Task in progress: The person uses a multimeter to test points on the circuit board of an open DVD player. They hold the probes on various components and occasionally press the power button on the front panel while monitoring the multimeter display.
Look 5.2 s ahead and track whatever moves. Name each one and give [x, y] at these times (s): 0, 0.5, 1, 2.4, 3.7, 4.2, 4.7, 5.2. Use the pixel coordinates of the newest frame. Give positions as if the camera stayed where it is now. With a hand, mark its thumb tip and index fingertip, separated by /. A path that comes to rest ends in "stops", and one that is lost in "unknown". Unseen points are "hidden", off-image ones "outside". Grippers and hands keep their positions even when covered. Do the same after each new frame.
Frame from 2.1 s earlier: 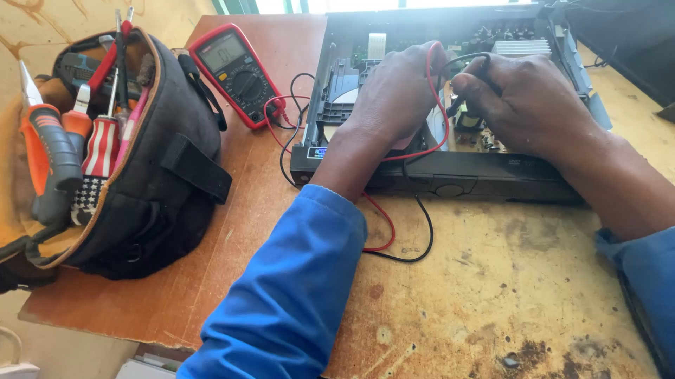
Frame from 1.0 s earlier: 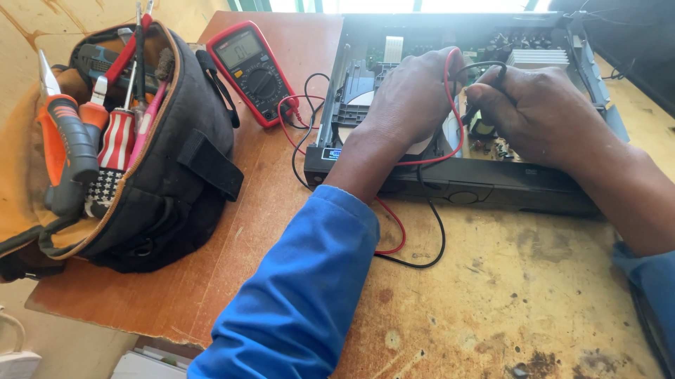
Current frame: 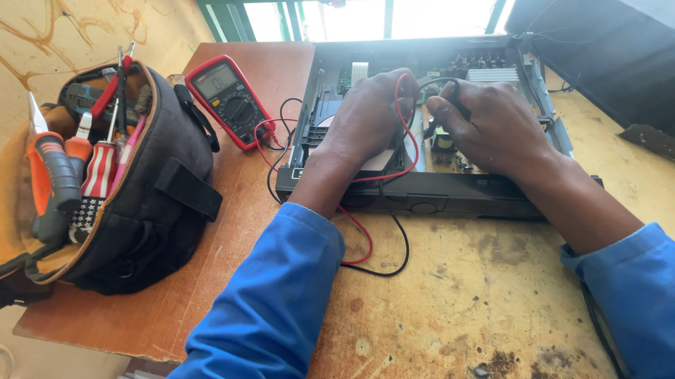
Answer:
black multimeter probe with lead: [443, 103] [442, 106] [443, 109] [444, 105] [448, 109] [444, 109] [444, 110] [494, 56]
left hand: [399, 104]/[409, 109] [409, 104]/[414, 108] [419, 105]/[416, 105] [419, 106]/[415, 103] [414, 103]/[417, 104] [412, 105]/[411, 106] [411, 104]/[411, 108] [396, 107]/[407, 110]
right hand: [431, 100]/[447, 121] [437, 84]/[445, 118] [439, 89]/[444, 120] [437, 96]/[438, 110] [431, 111]/[436, 121] [427, 118]/[436, 126] [427, 118]/[435, 127] [498, 39]/[491, 58]

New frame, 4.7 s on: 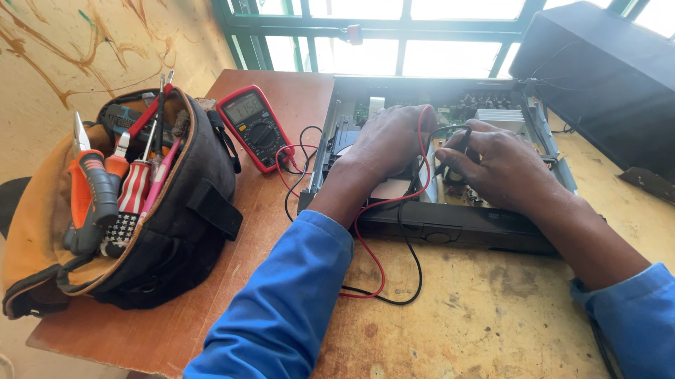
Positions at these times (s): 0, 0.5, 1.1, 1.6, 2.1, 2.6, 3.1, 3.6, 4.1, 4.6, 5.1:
black multimeter probe with lead: [456, 145] [503, 100] [533, 103] [531, 103] stops
left hand: [424, 138]/[423, 141] [409, 140]/[420, 142] [418, 139]/[425, 146] [415, 141]/[429, 145] [414, 139]/[430, 143] [416, 136]/[426, 147] [411, 145]/[429, 146] [422, 141]/[432, 143] [415, 143]/[430, 145] [417, 142]/[429, 147] [419, 139]/[425, 147]
right hand: [439, 151]/[446, 159] [508, 86]/[501, 101] [538, 89]/[532, 106] [519, 107]/[509, 110] [519, 109]/[507, 120] [517, 109]/[508, 111] [515, 113]/[506, 113] stops

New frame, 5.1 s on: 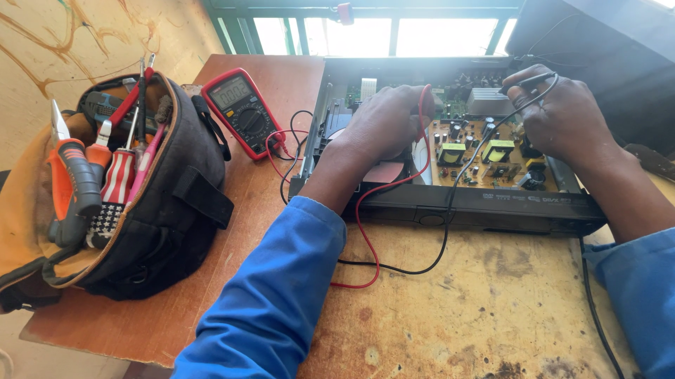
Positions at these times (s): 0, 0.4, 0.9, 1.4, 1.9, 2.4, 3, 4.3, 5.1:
red multimeter probe with lead: [424, 99] [423, 99] [423, 115] [423, 122] stops
black multimeter probe with lead: [528, 82] [528, 82] [560, 88] [634, 209] [625, 207] [629, 208] [625, 209] [616, 213] [616, 215]
right hand: [513, 90]/[505, 95] [514, 89]/[505, 96] [527, 97]/[522, 99] [581, 247]/[598, 201] [577, 241]/[593, 199] [578, 241]/[593, 200] [576, 240]/[587, 199] [579, 235]/[583, 203] [578, 236]/[582, 204]

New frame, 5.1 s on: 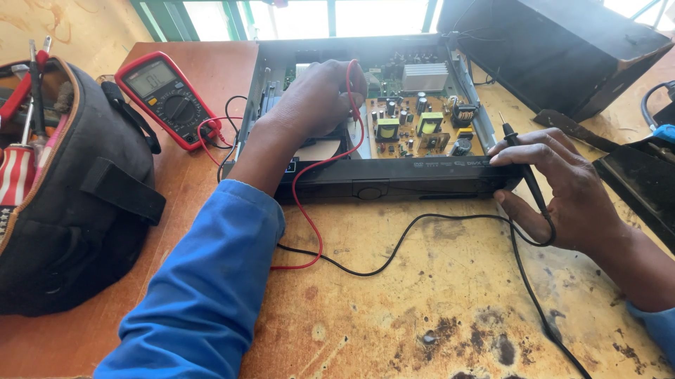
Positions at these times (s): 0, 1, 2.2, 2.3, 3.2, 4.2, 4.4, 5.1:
black multimeter probe with lead: [525, 168] [527, 169] [413, 162] [412, 166] [402, 156] [408, 161] [412, 162] [399, 170]
left hand: [347, 101]/[359, 103] [344, 103]/[356, 106] [342, 101]/[357, 107] [342, 102]/[355, 106] [345, 100]/[353, 105] [342, 101]/[343, 108] stops
right hand: [496, 192]/[498, 162] [497, 194]/[497, 161] [375, 199]/[392, 144] [369, 204]/[391, 138] [359, 190]/[379, 133] [390, 178]/[385, 144] [389, 183]/[388, 147] [378, 190]/[376, 152]

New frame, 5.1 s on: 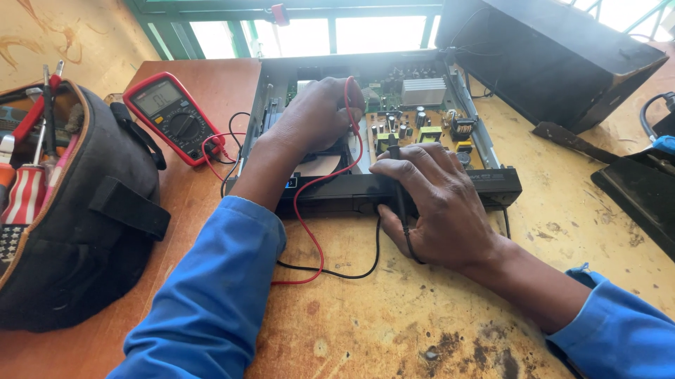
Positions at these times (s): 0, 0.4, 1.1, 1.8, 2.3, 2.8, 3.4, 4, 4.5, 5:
black multimeter probe with lead: [399, 187] [455, 168] [517, 148] [504, 166] [504, 171] [500, 170] [500, 172] [509, 176] [509, 170] [511, 169]
left hand: [344, 119]/[345, 124] [346, 115]/[343, 122] [348, 120]/[356, 123] [346, 119]/[354, 127] [346, 120]/[358, 124] [348, 119]/[350, 125] [347, 116]/[355, 128] [352, 103]/[346, 128] [348, 122]/[354, 131] [345, 121]/[348, 129]
right hand: [379, 207]/[376, 170] [429, 157]/[410, 129] [479, 168]/[461, 153] [503, 214]/[476, 170] [506, 218]/[474, 171] [509, 216]/[464, 171] [506, 217]/[470, 175] [504, 218]/[475, 177] [502, 219]/[480, 175] [505, 218]/[480, 174]

